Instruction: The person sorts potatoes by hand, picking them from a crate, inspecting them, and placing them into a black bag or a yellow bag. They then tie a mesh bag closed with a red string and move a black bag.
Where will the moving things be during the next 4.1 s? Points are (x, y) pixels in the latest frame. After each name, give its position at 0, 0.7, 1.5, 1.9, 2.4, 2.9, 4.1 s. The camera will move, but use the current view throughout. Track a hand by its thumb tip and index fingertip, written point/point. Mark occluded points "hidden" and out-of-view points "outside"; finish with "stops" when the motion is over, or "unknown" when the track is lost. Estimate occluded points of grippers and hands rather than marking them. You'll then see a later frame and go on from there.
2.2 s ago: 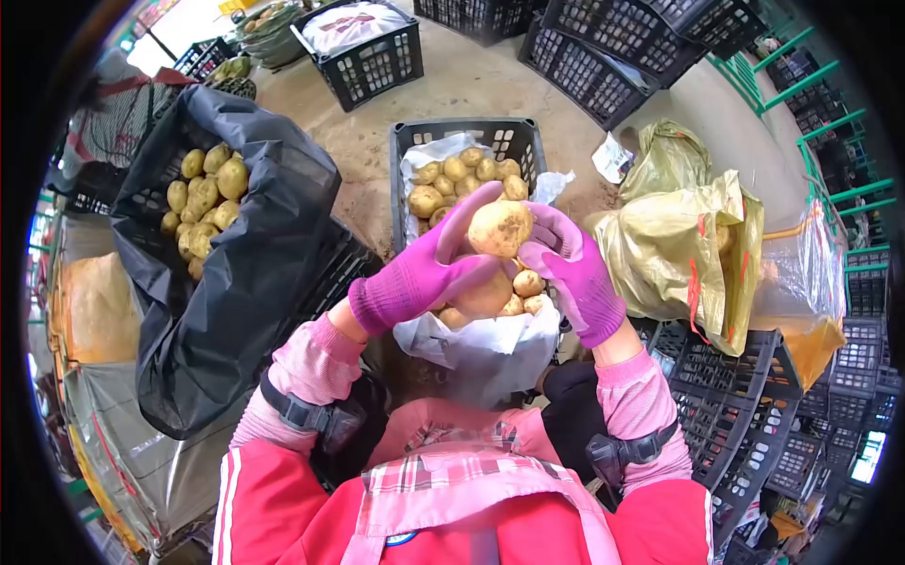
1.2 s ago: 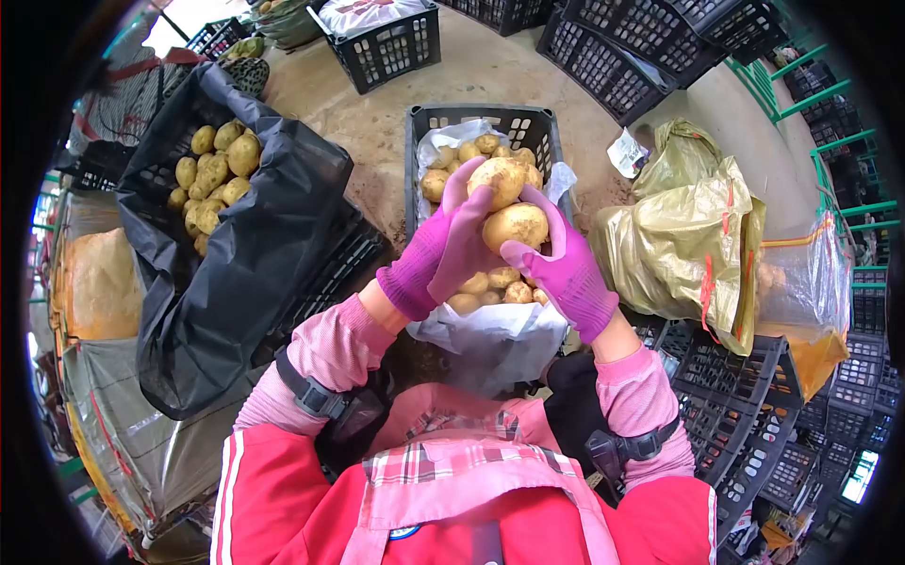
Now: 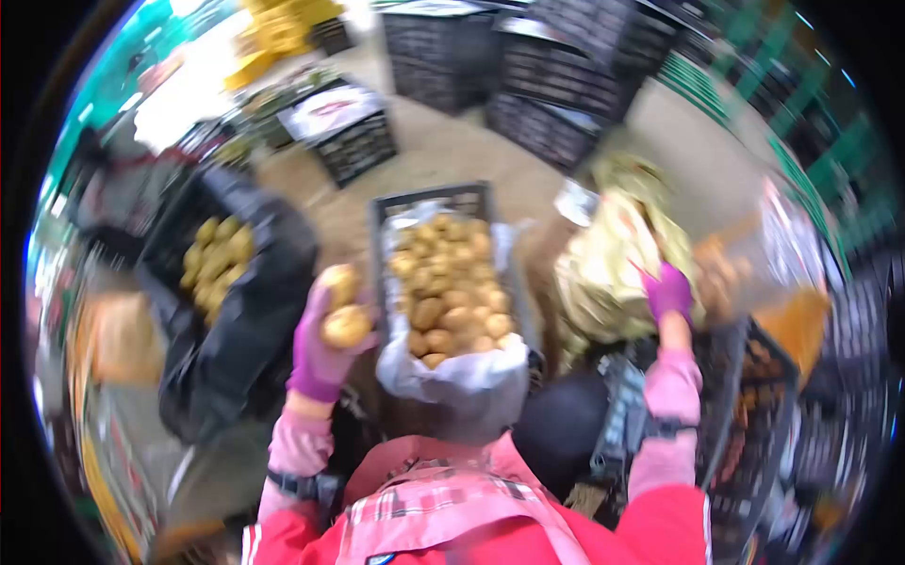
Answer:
pair of potatoes: (342, 307) (85, 462) hidden hidden hidden hidden hidden
yellow woven bag: (622, 268) (617, 283) (672, 269) (682, 279) (610, 271) (626, 259) (617, 261)
left hand: (320, 287)/(347, 274) (78, 450)/(76, 432) (659, 285)/(631, 246) (629, 197)/(609, 208) (513, 283)/(507, 283) (385, 289)/(388, 287) (475, 288)/(477, 288)
right hand: (643, 275)/(657, 271) (626, 345)/(637, 351) (620, 354)/(628, 356) (648, 337)/(655, 328) (658, 316)/(667, 310) (647, 326)/(650, 317) (521, 294)/(522, 272)

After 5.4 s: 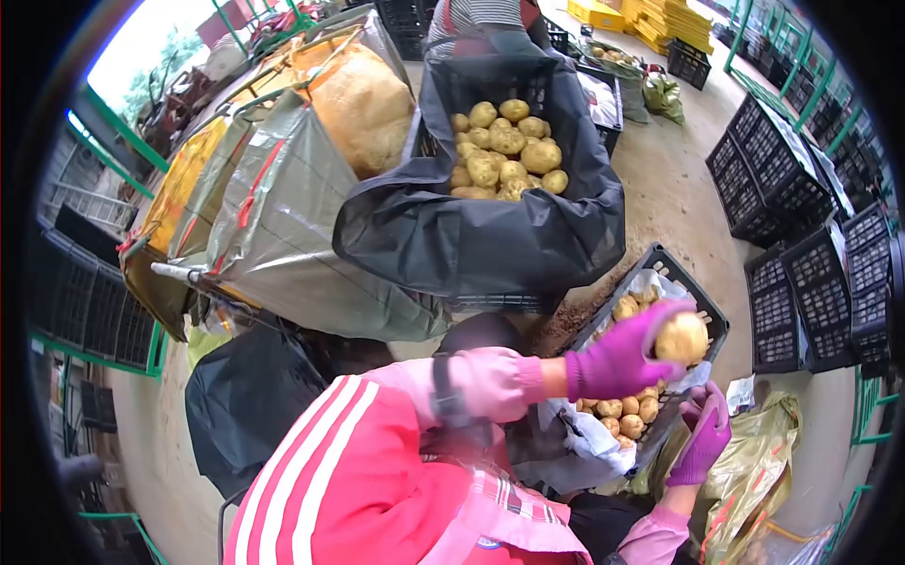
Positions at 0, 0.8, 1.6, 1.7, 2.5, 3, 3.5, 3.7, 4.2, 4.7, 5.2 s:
blemished potato: hidden hidden (687, 349) (713, 360) (709, 350) (695, 351) (122, 305) hidden hidden hidden hidden
left hand: (677, 373)/(690, 305) (646, 369)/(649, 356) (688, 347)/(687, 343) (713, 354)/(712, 350) (708, 331)/(712, 332) (707, 350)/(708, 333) (189, 328)/(67, 266) unknown
right hand: (715, 395)/(707, 384) (781, 405)/(778, 384) (721, 409)/(731, 390) (721, 401)/(737, 386) (717, 369)/(728, 337) (706, 372)/(721, 345) (687, 350)/(692, 331) (694, 365)/(698, 348) (735, 398)/(741, 376) (711, 444)/(721, 425) (692, 452)/(704, 432)

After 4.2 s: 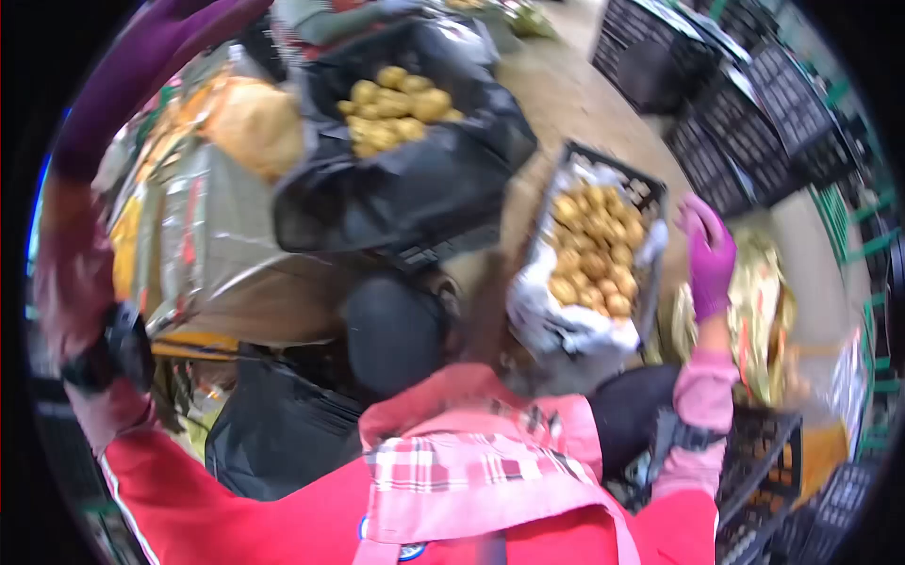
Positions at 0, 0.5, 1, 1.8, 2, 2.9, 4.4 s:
large round potato: hidden hidden hidden (621, 186) (626, 199) (641, 214) (616, 223)
left hand: (282, 7)/outside (591, 276)/(591, 267) (599, 275)/(606, 256) (623, 150)/(626, 173) (620, 150)/(625, 163) (642, 175)/(652, 182) (642, 190)/(646, 186)
right hand: (691, 216)/(687, 197) (693, 267)/(694, 249) (680, 286)/(682, 264) (653, 202)/(664, 174) (641, 176)/(649, 167) (641, 192)/(669, 172) (676, 191)/(677, 182)

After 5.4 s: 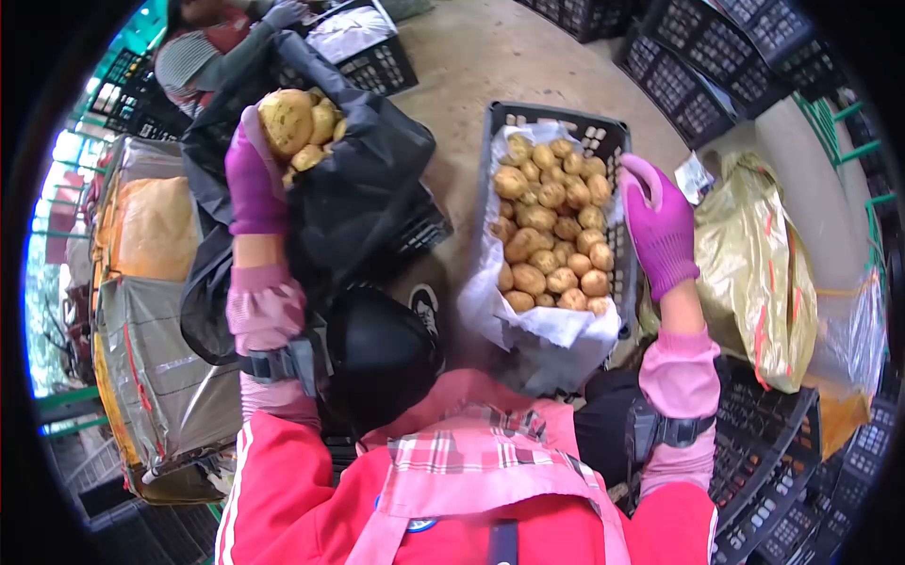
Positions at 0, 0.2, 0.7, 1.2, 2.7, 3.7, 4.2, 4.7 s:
large round potato: (286, 121) (294, 122) (313, 125) stops
black bag: (314, 198) (314, 198) (294, 197) stops
smooth potato: hidden hidden hidden hidden hidden (581, 201) (569, 199) (531, 188)
left hand: (266, 111)/(277, 107) (276, 134)/(264, 113) (174, 224)/(182, 234) (179, 218)/(179, 222) (319, 333)/(312, 332) (558, 175)/(577, 182) (572, 231)/(568, 165) (509, 161)/(551, 178)
right hand: (627, 176)/(629, 159) (637, 184)/(639, 165) (611, 191)/(614, 172) (602, 201)/(602, 185) (574, 277)/(571, 264) (582, 227)/(597, 166) (577, 204)/(583, 164) (531, 222)/(552, 160)

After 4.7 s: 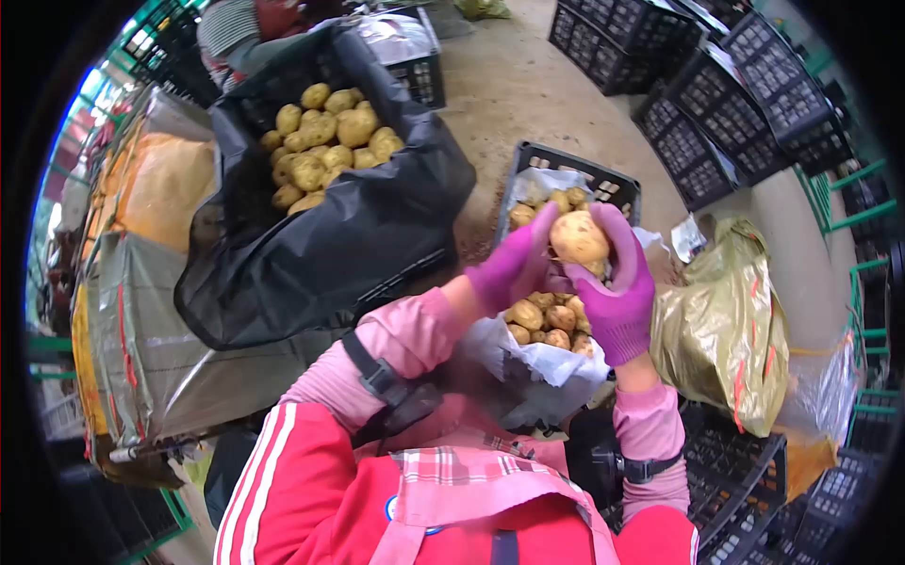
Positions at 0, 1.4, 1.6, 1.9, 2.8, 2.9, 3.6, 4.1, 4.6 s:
pale scuffed potato: hidden (569, 275) (604, 257) (625, 255) (603, 254) (583, 218) (581, 247) (597, 260) (603, 267)
brownish potato: hidden (575, 295) (580, 264) (566, 286) (570, 307) (559, 280) hidden hidden hidden
left hand: (558, 208)/(586, 229) (542, 220)/(547, 214) (550, 229)/(552, 227) (573, 303)/(585, 237) (589, 245)/(601, 216) (567, 209)/(584, 186) (585, 239)/(584, 212) (593, 252)/(591, 233) (603, 269)/(598, 233)
right hand: (573, 267)/(602, 217) (565, 295)/(564, 275) (615, 249)/(585, 244) (621, 267)/(624, 230) (650, 246)/(622, 238) (639, 245)/(619, 236) (577, 273)/(592, 218) (582, 282)/(613, 230) (631, 249)/(617, 237)

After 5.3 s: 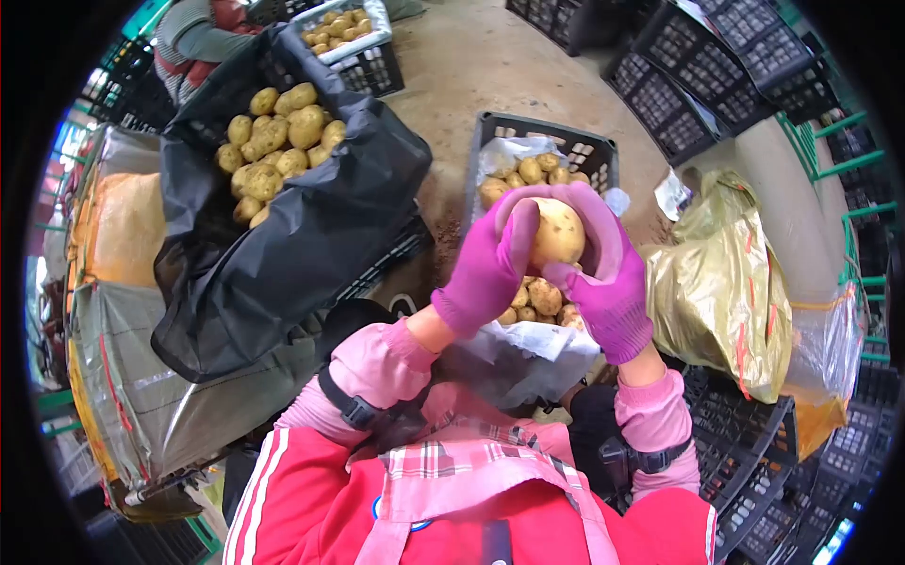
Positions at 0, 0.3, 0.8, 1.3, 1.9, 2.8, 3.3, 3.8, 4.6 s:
pale scuffed potato: (552, 234) (502, 204) hidden hidden hidden hidden hidden hidden hidden
large oblong potato: hidden hidden hidden (541, 250) (543, 262) (555, 238) (559, 244) (563, 232) (250, 164)
left hand: (536, 206)/(552, 200) (443, 156)/(489, 161) (456, 159)/(486, 149) (511, 210)/(509, 192) (523, 205)/(545, 203) (524, 197)/(568, 226) (532, 211)/(577, 218) (565, 244)/(553, 177) (255, 165)/(230, 129)
right hand: (546, 272)/(572, 194) (575, 242)/(591, 182) (542, 254)/(553, 237) (536, 257)/(539, 240) (561, 260)/(565, 212) (538, 266)/(571, 202) (583, 229)/(579, 202) (588, 232)/(588, 187) (619, 227)/(607, 201)

